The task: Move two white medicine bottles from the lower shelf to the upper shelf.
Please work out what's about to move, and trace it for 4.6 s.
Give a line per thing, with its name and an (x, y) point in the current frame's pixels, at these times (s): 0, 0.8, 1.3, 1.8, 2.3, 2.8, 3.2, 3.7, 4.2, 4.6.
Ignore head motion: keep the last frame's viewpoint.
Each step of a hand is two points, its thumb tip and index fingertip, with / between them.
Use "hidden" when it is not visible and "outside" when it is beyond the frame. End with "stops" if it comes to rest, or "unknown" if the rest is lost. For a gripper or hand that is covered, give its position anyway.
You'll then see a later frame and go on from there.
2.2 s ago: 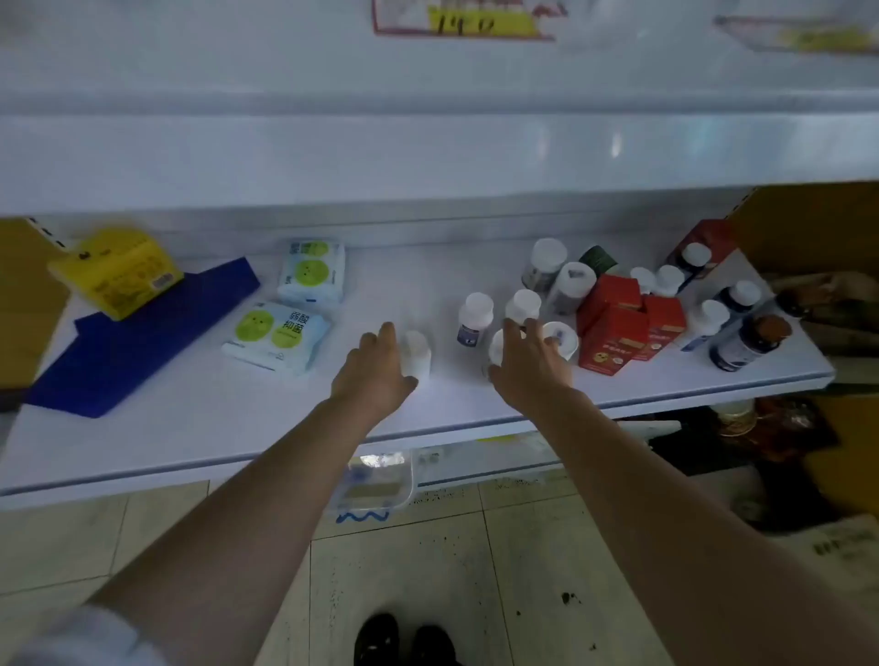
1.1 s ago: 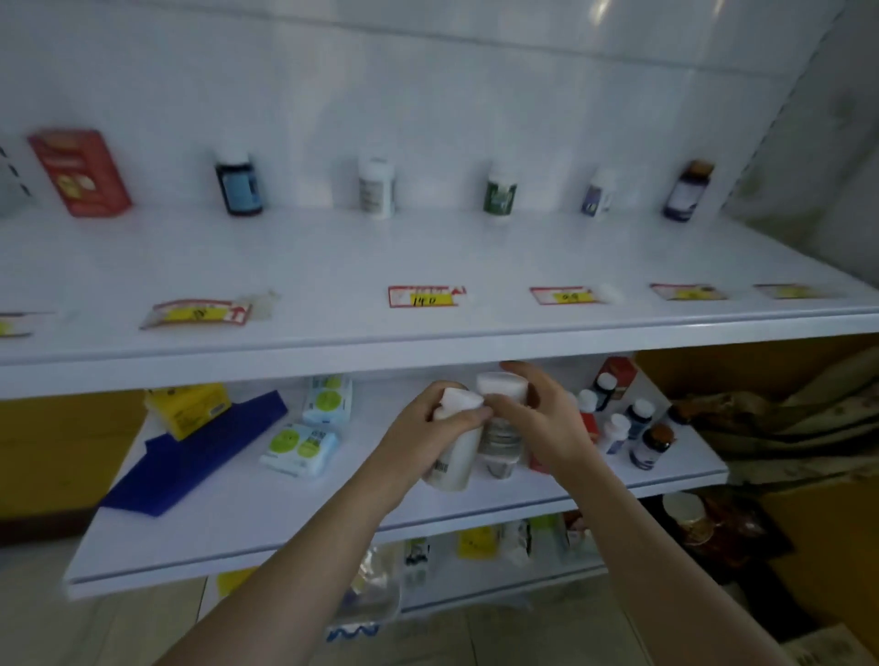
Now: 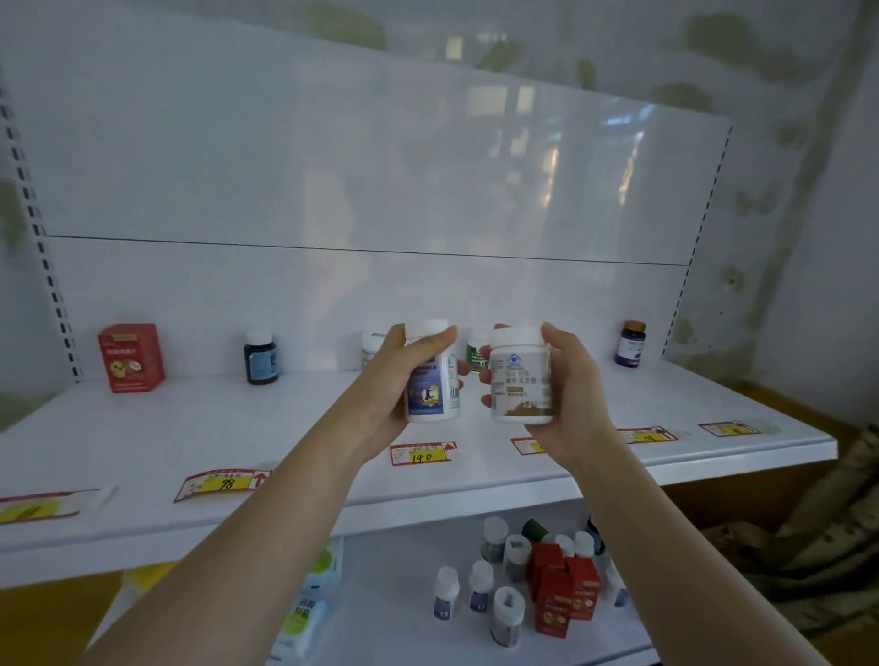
white bottle with blue label: (431, 373) (366, 376) (299, 394) (304, 368) (331, 339) (341, 334) (339, 340) (352, 339) (457, 349) (580, 345)
white jar with brown label: (521, 375) (480, 373) (440, 385) (415, 368) (407, 350) (402, 354) stops
left hand: (453, 329)/(447, 335) (373, 316)/(393, 339) (307, 337)/(323, 361) (312, 321)/(324, 342) (336, 301)/(343, 315) (346, 298)/(355, 313) (346, 303)/(350, 317) (360, 300)/(369, 315) (470, 310)/(475, 326) (595, 310)/(598, 325)
right hand: (537, 327)/(492, 334) (476, 328)/(451, 342) (426, 346)/(421, 345) (404, 333)/(402, 336) (394, 333)/(402, 324) (396, 347)/(404, 332) (392, 356)/(404, 345) (419, 367)/(433, 357) (515, 387)/(529, 376) (623, 386)/(628, 373)

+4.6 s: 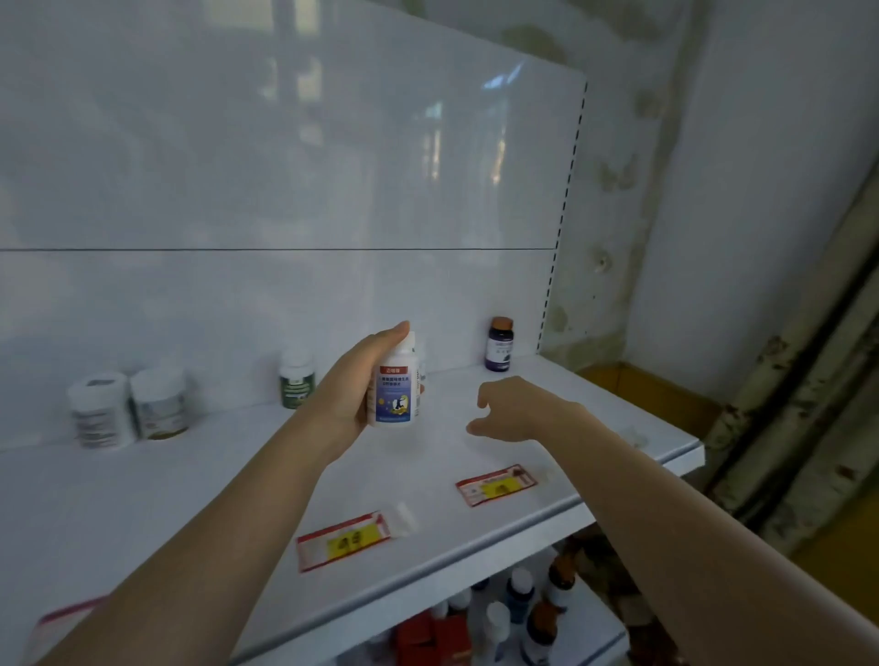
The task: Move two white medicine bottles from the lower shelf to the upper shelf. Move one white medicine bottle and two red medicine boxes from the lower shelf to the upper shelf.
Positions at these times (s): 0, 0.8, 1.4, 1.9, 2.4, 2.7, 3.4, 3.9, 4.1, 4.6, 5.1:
white bottle with blue label: (394, 380) (437, 355) (442, 356) (430, 351) (431, 361) stops
left hand: (406, 328)/(418, 349) (465, 349)/(437, 333) (460, 368)/(434, 345) (447, 359)/(435, 361) (440, 406)/(417, 391) (437, 422)/(409, 404) outside outside outside outside outside
right hand: (467, 422)/(478, 398) (496, 370)/(500, 362) (481, 367)/(481, 360) (485, 376)/(482, 365) (504, 383)/(493, 367) (506, 401)/(494, 378) outside/(470, 653) outside outside outside outside/(416, 642)

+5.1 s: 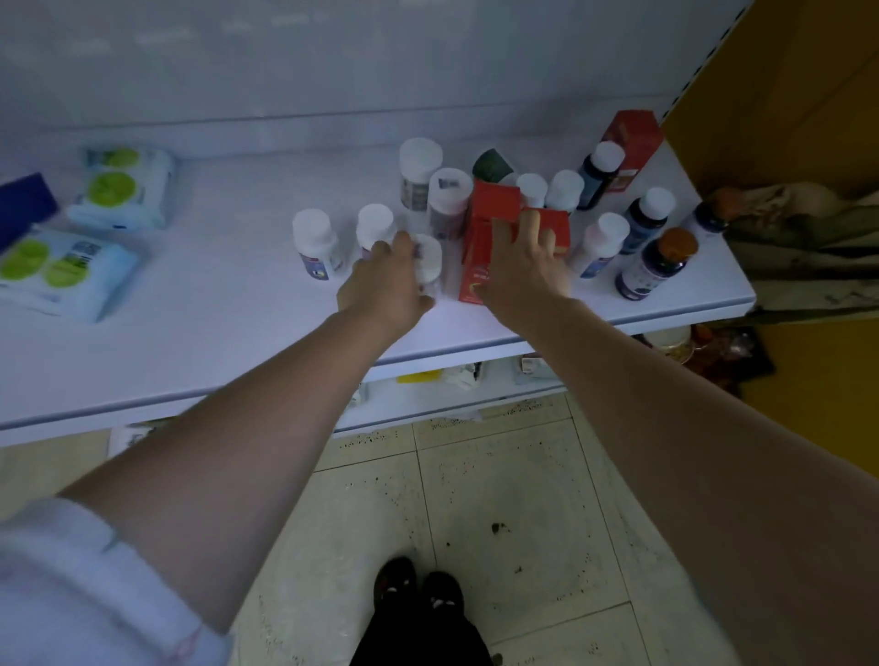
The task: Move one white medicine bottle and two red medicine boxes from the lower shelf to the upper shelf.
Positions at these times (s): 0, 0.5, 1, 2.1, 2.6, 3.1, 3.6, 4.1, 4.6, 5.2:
white jar with brown label: (424, 266) (446, 279) (459, 283) hidden hidden hidden hidden hidden hidden hidden
red medicine box: (481, 264) (484, 282) (556, 281) hidden hidden hidden hidden hidden hidden hidden
left hand: (431, 296)/(406, 250) (459, 295)/(434, 262) (516, 276)/(458, 224) unknown
right hand: (487, 282)/(500, 219) (476, 288)/(508, 222) (534, 289)/(581, 182) unknown

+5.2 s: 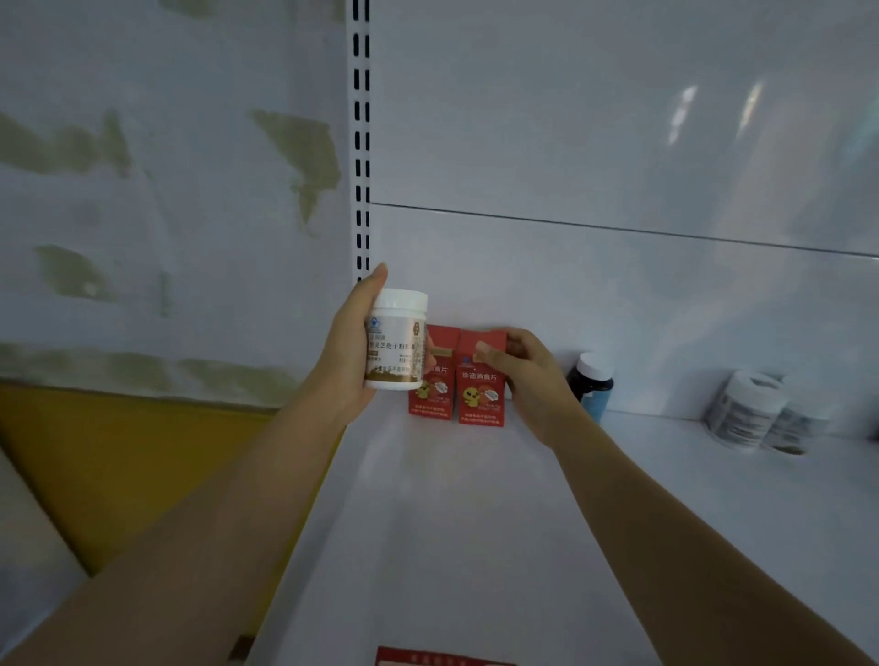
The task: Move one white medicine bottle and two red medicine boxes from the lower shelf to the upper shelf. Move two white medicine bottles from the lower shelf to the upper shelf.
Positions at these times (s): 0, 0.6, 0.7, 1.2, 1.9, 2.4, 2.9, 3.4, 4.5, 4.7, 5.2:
white jar with brown label: (396, 339) (382, 353) (384, 355) (541, 374) outside outside (792, 445) stops
left hand: (394, 269)/(431, 322) (384, 286)/(412, 330) (386, 287)/(412, 331) (551, 285)/(578, 348) outside outside/(877, 416) (838, 458)/(762, 418) outside/(813, 483) outside outside outside
right hand: (476, 349)/(485, 336) (476, 349)/(499, 337) (466, 374)/(501, 354) (616, 455)/(631, 422) outside outside outside outside unknown

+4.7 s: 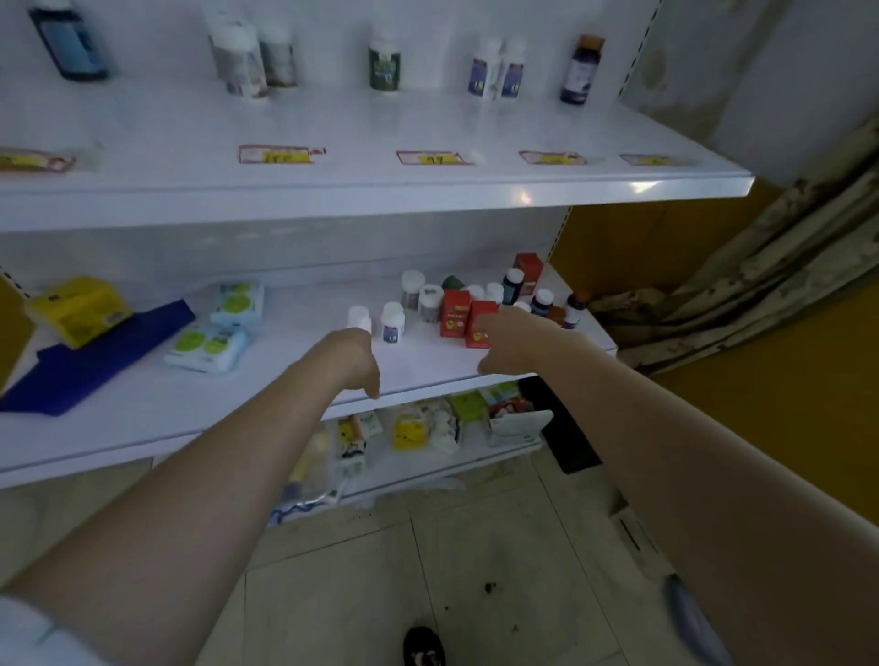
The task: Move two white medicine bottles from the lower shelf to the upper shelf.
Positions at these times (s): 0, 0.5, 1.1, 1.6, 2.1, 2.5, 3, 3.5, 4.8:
white bottle with blue label: (358, 320) (358, 320) (367, 322) (371, 349) (340, 370) (220, 332) hidden hidden outside
white bottle with blue label: (393, 323) (393, 323) (386, 326) (391, 339) (389, 339) (396, 277) hidden hidden outside
left hand: (384, 392)/(359, 351) (364, 348)/(348, 326) (365, 326)/(357, 305) (385, 345)/(366, 333) (366, 321)/(350, 339) (288, 171)/(300, 248) unknown
right hand: (483, 360)/(484, 339) (431, 327)/(425, 313) (386, 320)/(382, 303) (388, 337)/(391, 320) (373, 303)/(373, 317) (357, 139)/(333, 213) unknown

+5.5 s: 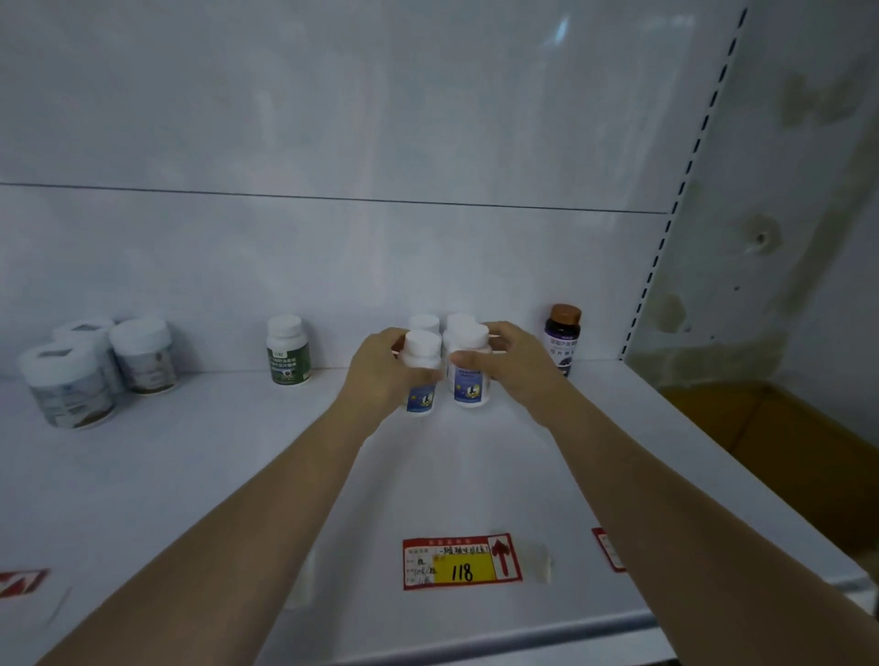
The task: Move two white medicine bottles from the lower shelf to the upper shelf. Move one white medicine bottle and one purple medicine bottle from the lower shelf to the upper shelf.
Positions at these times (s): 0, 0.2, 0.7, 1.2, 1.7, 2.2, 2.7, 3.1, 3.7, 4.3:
left hand: (440, 372)/(426, 340) (439, 375)/(424, 341) (438, 372)/(423, 356) (413, 410)/(385, 386) (347, 484)/(315, 429) outside/(72, 664) unknown
right hand: (453, 356)/(466, 331) (450, 371)/(465, 350) (452, 362)/(470, 343) (476, 401)/(490, 380) (423, 465)/(463, 422) outside unknown

